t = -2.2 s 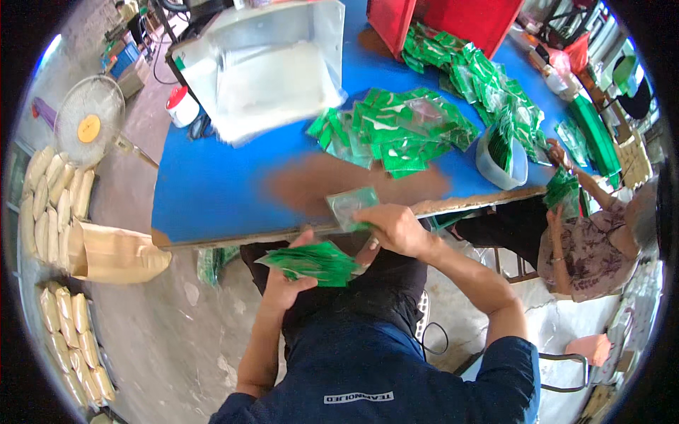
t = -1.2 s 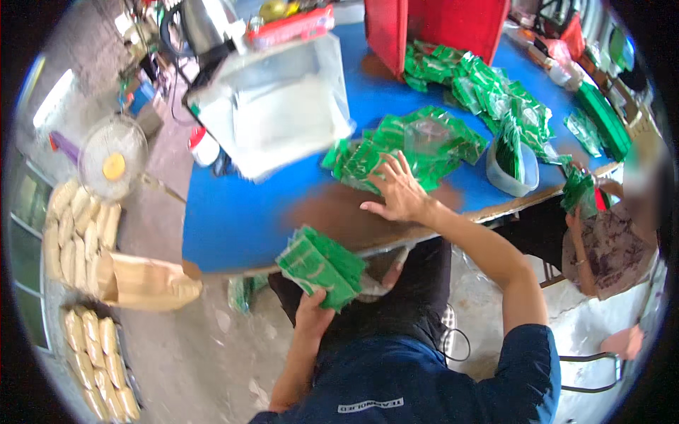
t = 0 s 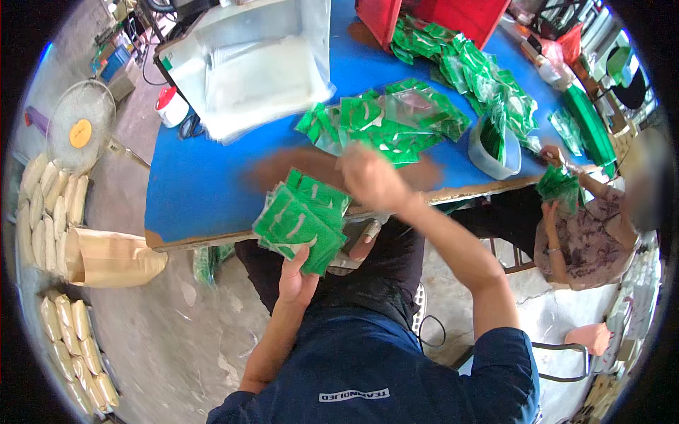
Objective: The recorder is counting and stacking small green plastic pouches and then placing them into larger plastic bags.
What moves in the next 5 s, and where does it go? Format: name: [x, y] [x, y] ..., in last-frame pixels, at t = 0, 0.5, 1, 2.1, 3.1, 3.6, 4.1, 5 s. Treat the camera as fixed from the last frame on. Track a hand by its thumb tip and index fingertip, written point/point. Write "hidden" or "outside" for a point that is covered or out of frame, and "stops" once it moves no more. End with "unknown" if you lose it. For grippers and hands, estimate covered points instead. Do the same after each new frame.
stack of green pouches: [300, 222] [289, 231] [287, 240] [283, 232] [266, 246] [283, 237] [269, 244] [274, 255]
small green pouch: hidden hidden hidden hidden [353, 162] [300, 194] hidden hidden
small green and clear pouch: hidden hidden hidden hidden hidden [340, 174] [317, 183] [342, 192]
left hand: [301, 245]/[305, 226] [286, 248]/[297, 231] [281, 266]/[291, 239] [278, 259]/[284, 236] [261, 280]/[261, 244] [286, 258]/[289, 234] [263, 268]/[281, 241] [275, 283]/[279, 252]
right hand: [346, 176]/[345, 165] [335, 211]/[327, 195] [305, 174]/[325, 156] [338, 187]/[346, 159] [347, 209]/[348, 183] [336, 223]/[335, 211] [342, 200]/[341, 194] [346, 218]/[340, 194]

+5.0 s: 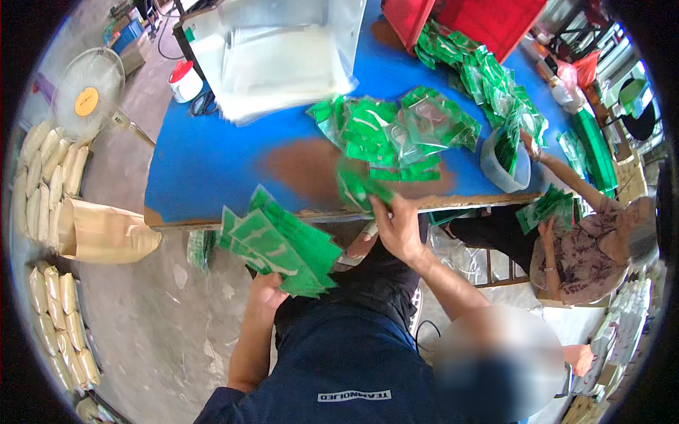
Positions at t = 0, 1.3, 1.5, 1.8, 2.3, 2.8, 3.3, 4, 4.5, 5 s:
stack of green pouches: [280, 245] [271, 224] [263, 229] [271, 226] [294, 164] [283, 153] [289, 163] [299, 181] [310, 191] [324, 209]
small green pouch: hidden [378, 144] [357, 154] [295, 199] hidden hidden hidden hidden hidden hidden
left hand: [279, 275]/[285, 243] [272, 256]/[286, 227] [256, 260]/[268, 233] [269, 259]/[276, 229] [296, 197]/[273, 141] [290, 182]/[265, 138] [295, 204]/[275, 152] [297, 197]/[277, 160] [301, 215]/[287, 166] [290, 208]/[303, 193]
right hand: [359, 215]/[356, 190] [317, 229]/[310, 208] [334, 176]/[350, 154] [310, 201]/[308, 195] [299, 193]/[318, 130] [287, 194]/[304, 130] [298, 207]/[309, 152] [318, 202]/[289, 138] [310, 182]/[307, 150] [348, 134]/[299, 175]

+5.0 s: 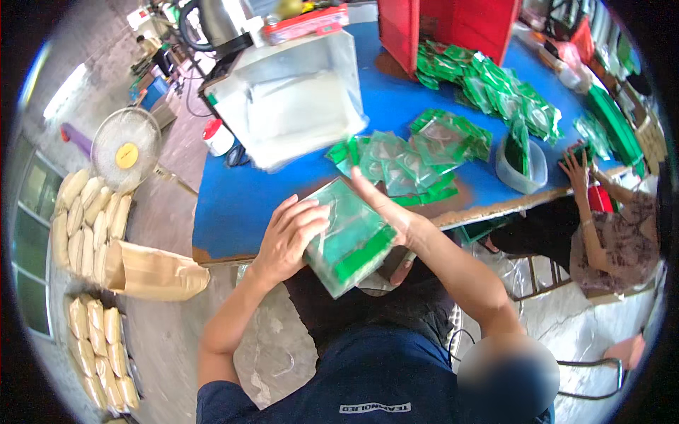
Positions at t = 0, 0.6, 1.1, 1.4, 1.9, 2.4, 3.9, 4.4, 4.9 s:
stack of green pouches: [346, 234] [355, 243] [414, 218] [440, 197] [370, 196] [379, 193] [376, 193] [363, 187] [358, 233]
large clear plastic bag: [302, 117] [302, 117] [302, 117] [302, 117] [272, 127] [278, 117] [368, 141] [373, 177] [380, 218]
left hand: [318, 237]/[325, 222] [323, 244]/[344, 236] [381, 177]/[378, 154] [372, 147]/[367, 132] [262, 134]/[258, 141] [267, 117]/[264, 119] [368, 193]/[362, 193] [434, 231]/[448, 203] [461, 218]/[486, 203]
right hand: [357, 167]/[323, 207] [342, 226]/[331, 220] [423, 200]/[417, 192] [446, 178]/[443, 177] [381, 182]/[375, 175] [386, 179]/[379, 168] [373, 175]/[368, 172] [361, 187]/[357, 179] [358, 222]/[351, 198]

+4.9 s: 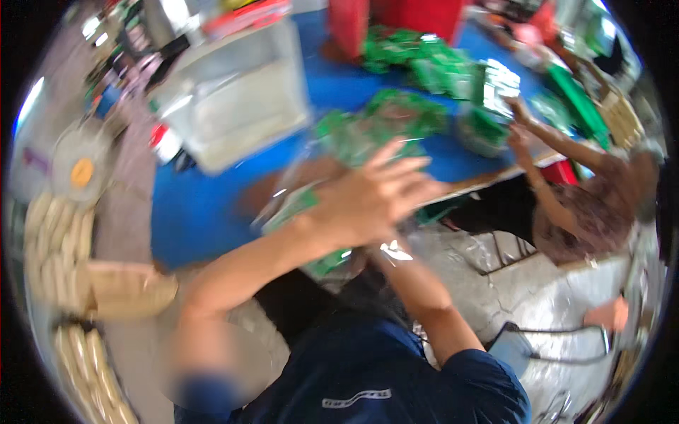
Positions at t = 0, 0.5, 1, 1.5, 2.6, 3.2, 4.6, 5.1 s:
stack of green pouches: [306, 228] [302, 232] [286, 203] [278, 200] [286, 199] [256, 183] [231, 197] [231, 197]
large clear plastic bag: [324, 212] [329, 237] [312, 210] [299, 220] [295, 228] [264, 218] [245, 218] [245, 218]
stack of green pouches: hidden [479, 104] [479, 104] [479, 104] [490, 107] [475, 57] [322, 174] [317, 174]
left hand: [410, 204]/[436, 187] [259, 211]/[283, 206] [256, 207]/[265, 202] [236, 207]/[240, 207] [291, 219]/[272, 187] [258, 203]/[240, 174] [329, 198]/[322, 165] [323, 204]/[316, 166]
right hand: [304, 217]/[295, 193] [300, 196]/[295, 205] [340, 174]/[298, 176] [304, 200]/[290, 205] [464, 86]/[488, 64] [466, 26]/[473, 20] [326, 209]/[341, 156] [324, 210]/[341, 164]

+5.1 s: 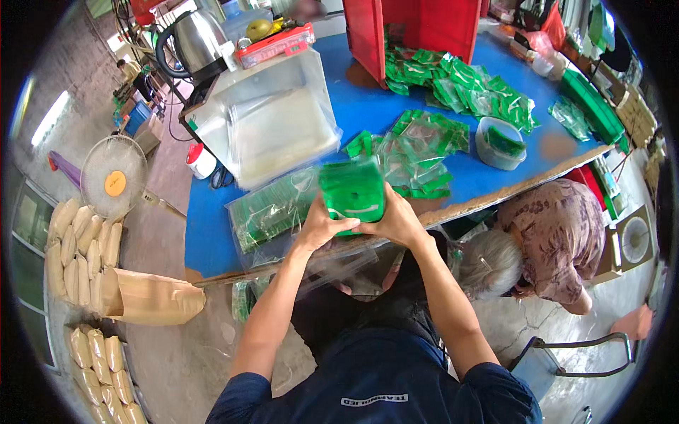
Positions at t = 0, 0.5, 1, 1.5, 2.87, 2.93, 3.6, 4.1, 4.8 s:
stack of green pouches: [276, 210] [276, 210] [276, 210] [276, 210] [276, 210] [276, 210] [276, 210] [301, 222] [315, 226]
large clear plastic bag: [289, 230] [289, 230] [290, 233] [284, 233] [314, 223] [312, 222] [315, 225] [333, 214] [348, 227]
stack of green pouches: [352, 192] [325, 219] [371, 203] [350, 235] [354, 235] [344, 220] [324, 208] [321, 209] [326, 216]
left hand: [358, 220]/[351, 185] [280, 218]/[292, 201] [310, 279]/[293, 244] [290, 268]/[287, 264] [341, 239]/[339, 237] [346, 237]/[345, 234] [374, 222]/[372, 211] [281, 202]/[274, 190] [297, 232]/[284, 192]
right hand: [358, 226]/[374, 183] [334, 255]/[362, 192] [382, 220]/[407, 174] [368, 252]/[381, 196] [355, 232]/[350, 222] [346, 223]/[343, 215] [337, 221]/[332, 198] [334, 193]/[359, 184] [341, 237]/[357, 213]

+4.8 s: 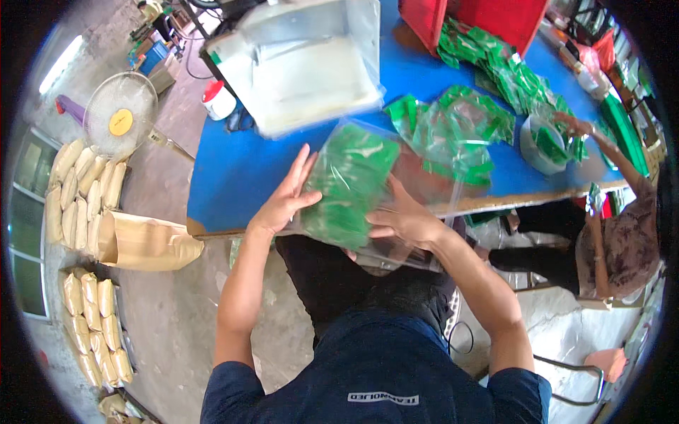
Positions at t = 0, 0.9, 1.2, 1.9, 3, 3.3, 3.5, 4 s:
stack of green pouches: [339, 191] [346, 179] [304, 171] [273, 175] stops
large clear plastic bag: [373, 196] [376, 198] [335, 201] [287, 193] stops
stack of green pouches: [352, 180] [362, 171] [322, 163] [285, 167] stops
stack of green pouches: [550, 145] [550, 145] [549, 136] [395, 174] [393, 160] [411, 169] [434, 225] [418, 263]
left hand: [316, 194]/[306, 146] [374, 213]/[381, 165] [316, 213]/[329, 168] [389, 197]/[366, 137] [392, 192]/[378, 142] [412, 207]/[390, 156] [410, 222]/[417, 194] [403, 270]/[438, 261]
right hand: [368, 207]/[384, 181] [546, 151]/[573, 131] [549, 137]/[555, 133] [399, 168]/[399, 151] [394, 200]/[408, 141] [424, 199]/[426, 162] [469, 156]/[419, 177] [424, 245]/[413, 222]

